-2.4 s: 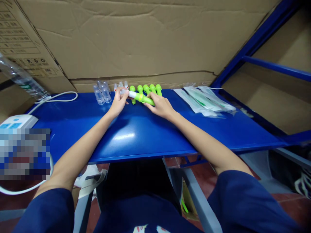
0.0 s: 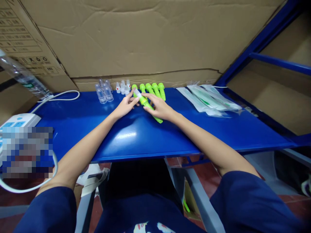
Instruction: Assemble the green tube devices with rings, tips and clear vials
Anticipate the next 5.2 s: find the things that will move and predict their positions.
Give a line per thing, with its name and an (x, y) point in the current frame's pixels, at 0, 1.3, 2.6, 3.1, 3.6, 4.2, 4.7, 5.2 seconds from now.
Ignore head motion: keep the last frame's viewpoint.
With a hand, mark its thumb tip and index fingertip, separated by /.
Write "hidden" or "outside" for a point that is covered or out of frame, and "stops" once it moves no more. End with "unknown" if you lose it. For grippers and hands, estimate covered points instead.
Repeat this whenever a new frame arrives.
green tube device: (150, 107) (174, 99) (179, 96) stops
green tube device: (135, 89) (135, 89) (135, 101) (143, 110) (145, 111) (143, 113) (143, 113) (139, 111)
white tip with clear cap: (137, 93) (170, 88) (176, 85) stops
white tip with clear cap: (126, 91) (126, 91) (126, 91) (127, 92) (128, 93) (126, 100) (126, 100) (124, 95)
left hand: (140, 98)/(138, 88) (138, 108)/(140, 101) (132, 96)/(136, 100) (130, 97)/(130, 88) (129, 99)/(129, 89) (128, 103)/(128, 98) (126, 97)/(125, 90) (121, 92)/(123, 92)
right hand: (143, 107)/(138, 95) (170, 95)/(171, 89) (136, 99)/(137, 94) (140, 113)/(139, 104) (140, 114)/(139, 106) (137, 116)/(138, 106) (142, 115)/(140, 104) (140, 115)/(138, 99)

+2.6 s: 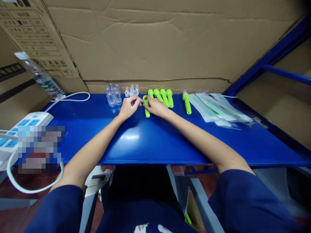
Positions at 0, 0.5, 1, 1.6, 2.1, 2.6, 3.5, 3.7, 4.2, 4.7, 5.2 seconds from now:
green tube device: (146, 106) (153, 117) (153, 118) (152, 118) (153, 119) (150, 117) (149, 111) (149, 111) (150, 110) (153, 112) (155, 111)
white tip with clear cap: (136, 93) (136, 95) (137, 97) (135, 104) (135, 104) (133, 99) (139, 100) (138, 99) (139, 98) (144, 100) (145, 99)
left hand: (142, 101)/(145, 105) (139, 101)/(139, 92) (137, 103)/(138, 93) (137, 107)/(137, 102) (135, 101)/(134, 94) (131, 95)/(132, 96) (148, 104)/(141, 95) (149, 110)/(141, 95) (151, 109)/(140, 93) (158, 112)/(146, 95) (155, 113)/(148, 91)
right hand: (144, 104)/(145, 99) (148, 118)/(148, 109) (148, 119)/(147, 110) (145, 120)/(147, 110) (150, 120)/(148, 109) (149, 120)/(148, 104) (150, 116)/(150, 101) (150, 116)/(151, 101) (150, 116)/(150, 100) (151, 118)/(148, 100) (153, 115)/(148, 98)

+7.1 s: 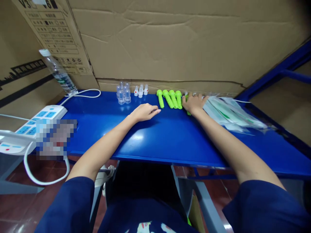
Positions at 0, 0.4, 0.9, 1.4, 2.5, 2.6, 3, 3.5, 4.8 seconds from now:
green tube device: (160, 98) (160, 98) (160, 98) (160, 98) (161, 105) (161, 105) (166, 102) (166, 103) (161, 103)
white tip with clear cap: (140, 93) (140, 93) hidden hidden hidden hidden hidden (149, 92) (147, 96)
left hand: (159, 111)/(155, 114) (155, 108)/(151, 113) (148, 101)/(150, 94) (147, 101)/(145, 84) (143, 92)/(145, 82) (142, 92)/(145, 83) (144, 93)/(142, 92) (149, 94)/(145, 92) (146, 99)/(149, 92)
right hand: (184, 97)/(189, 96) (183, 96)/(186, 94) (179, 98)/(180, 94) (171, 102)/(170, 94) (164, 107)/(160, 103) (165, 107)/(161, 101) (166, 107)/(164, 100) (166, 107)/(166, 102) (166, 107)/(165, 104)

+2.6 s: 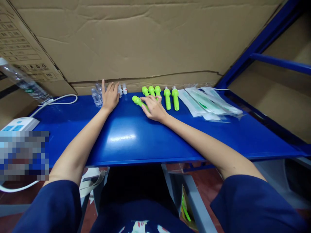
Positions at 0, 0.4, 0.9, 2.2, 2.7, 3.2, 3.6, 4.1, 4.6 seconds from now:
green tube device: (140, 104) (146, 100) (147, 101) (142, 101) stops
white tip with clear cap: hidden hidden (126, 93) (124, 97) (127, 102) stops
left hand: (120, 93)/(121, 83) (121, 93)/(120, 92) (125, 94)/(123, 92) (123, 100)/(126, 92) (128, 104)/(129, 99) (130, 105)/(130, 99) (130, 104)/(129, 99) (130, 105)/(130, 99) (131, 107)/(131, 99)
right hand: (142, 105)/(139, 100) (144, 105)/(143, 98) (146, 105)/(146, 100) (146, 105)/(144, 102) stops

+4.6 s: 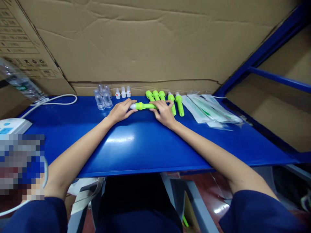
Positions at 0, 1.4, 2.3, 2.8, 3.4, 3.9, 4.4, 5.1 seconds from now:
green tube device: (145, 106) (143, 111) (146, 120) (151, 128) (153, 119) (145, 109) (143, 106) (147, 105)
white tip with clear cap: (133, 106) hidden hidden (137, 117) (145, 104) (142, 96) (140, 94) (144, 92)
left hand: (136, 110)/(136, 102) (139, 114)/(139, 105) (142, 120)/(140, 107) (145, 128)/(147, 106) (145, 123)/(143, 104) (145, 119)/(143, 104) (145, 117)/(144, 104) (140, 110)/(140, 103)
right hand: (150, 107)/(148, 104) (146, 115)/(144, 111) (143, 121)/(144, 117) (141, 121)/(137, 115) (146, 111)/(149, 105) (141, 101)/(145, 97) (140, 97)/(144, 95) (161, 92)/(162, 93)

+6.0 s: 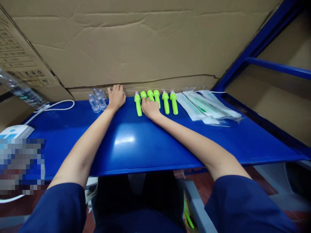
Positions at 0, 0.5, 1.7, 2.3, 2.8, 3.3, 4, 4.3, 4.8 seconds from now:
green tube device: (144, 96) (144, 97) (136, 93) (136, 96) (133, 100) (124, 112) (123, 120) (126, 119) (130, 111)
white tip with clear cap: (125, 95) (127, 96) (120, 97) (121, 99) (119, 100) (118, 99) (130, 103) (131, 104) (133, 98)
left hand: (124, 94)/(124, 88) (127, 96)/(126, 94) (118, 95)/(118, 97) (119, 96)/(120, 97) (120, 98)/(121, 98) (118, 96)/(121, 96) (129, 102)/(133, 103) (132, 105)/(134, 107) (129, 104)/(133, 105)
right hand: (145, 102)/(143, 101) (145, 102)/(143, 100) (147, 97)/(147, 92) (147, 97)/(145, 93) (144, 102)/(143, 96) (125, 121)/(121, 112) (117, 136)/(121, 125) (121, 133)/(125, 124) (128, 122)/(130, 118)

